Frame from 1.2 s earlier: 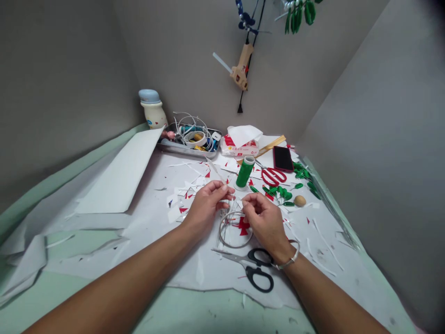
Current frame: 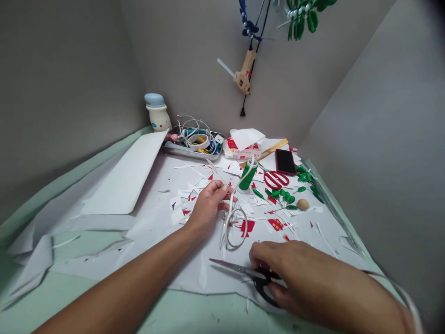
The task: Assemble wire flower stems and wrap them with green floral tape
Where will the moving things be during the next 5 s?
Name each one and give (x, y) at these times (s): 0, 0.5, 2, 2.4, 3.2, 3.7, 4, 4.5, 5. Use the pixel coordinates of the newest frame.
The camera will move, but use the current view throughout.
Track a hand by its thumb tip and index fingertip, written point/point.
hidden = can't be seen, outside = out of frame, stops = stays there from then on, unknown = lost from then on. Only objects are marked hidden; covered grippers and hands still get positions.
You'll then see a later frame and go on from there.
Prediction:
black-handled scissors: (256, 276) (275, 225) (265, 226) (266, 227) (300, 222) (279, 222) (280, 231) stops
coil of silver wire: (236, 228) (232, 229) (235, 236) (235, 236) (227, 233) (249, 217) stops
thin white and red strip: (232, 199) (233, 194) (238, 195) (237, 198) (230, 193) (239, 192) (260, 209) (255, 204) (252, 198)
left hand: (231, 187)/(227, 192) (230, 188)/(226, 190) (237, 194)/(232, 197) (237, 194)/(232, 196) (231, 188)/(227, 191) (240, 195)/(238, 200) (253, 221)/(255, 226) (247, 210)/(256, 211) (248, 206)/(243, 197)
right hand: (278, 283)/(262, 278) (283, 237)/(269, 221) (264, 233)/(257, 239) (267, 239)/(252, 227) (304, 237)/(287, 225) (279, 216)/(271, 208) (271, 194)/(266, 170) (274, 191)/(266, 193) (272, 187)/(267, 189)

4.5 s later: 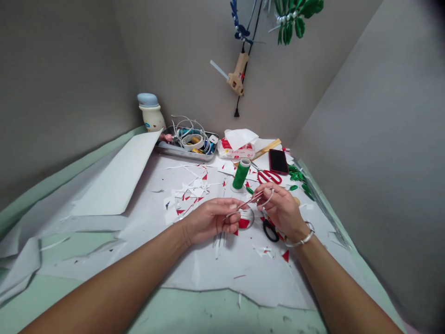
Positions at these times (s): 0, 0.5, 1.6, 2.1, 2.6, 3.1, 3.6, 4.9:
left hand: (238, 208)/(247, 209) (239, 204)/(235, 196) (229, 195)/(232, 193) (230, 199)/(233, 201) (230, 207)/(233, 207) (231, 206)/(234, 202) (230, 200)/(231, 200) (233, 202)/(236, 202)
right hand: (265, 190)/(257, 191) (263, 186)/(258, 188) (265, 185)/(260, 187) (262, 188)/(258, 189) (261, 191)/(256, 193) (259, 193)/(253, 194) (261, 189)/(256, 190) (248, 198)/(244, 189)

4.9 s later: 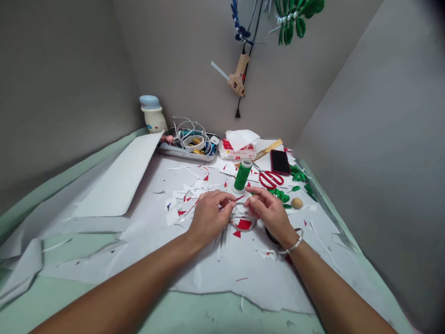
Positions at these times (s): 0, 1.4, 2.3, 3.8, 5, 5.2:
thin white and red strip: (240, 199) (223, 214) (222, 206) stops
left hand: (234, 203)/(237, 203) (225, 179)/(225, 178) (233, 189)/(236, 190) (205, 174)/(205, 173) (186, 161)/(186, 161) (185, 161)/(185, 162)
right hand: (250, 199)/(245, 190) (225, 231)/(219, 214) (257, 190)/(251, 182) (251, 197)/(246, 186) (251, 192)/(260, 198) (245, 201)/(247, 204)

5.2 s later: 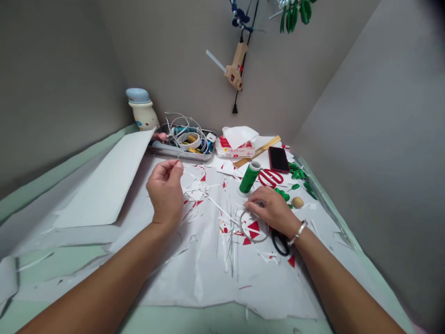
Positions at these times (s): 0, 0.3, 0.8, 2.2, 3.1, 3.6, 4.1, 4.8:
coil of silver wire: (254, 225) (255, 252) stops
left hand: (181, 163)/(181, 164) (179, 164)/(179, 164) (179, 163)/(179, 164) (228, 198)/(231, 200) (232, 202)/(234, 201) (235, 210)/(241, 213) (231, 211)/(236, 213) (232, 213)/(238, 216)
right hand: (247, 204)/(248, 207) (272, 221)/(271, 226) (285, 219)/(276, 226) (249, 193)/(244, 173) (243, 205)/(240, 206) (244, 204)/(240, 207) (240, 213)/(235, 213) (245, 207)/(240, 210)

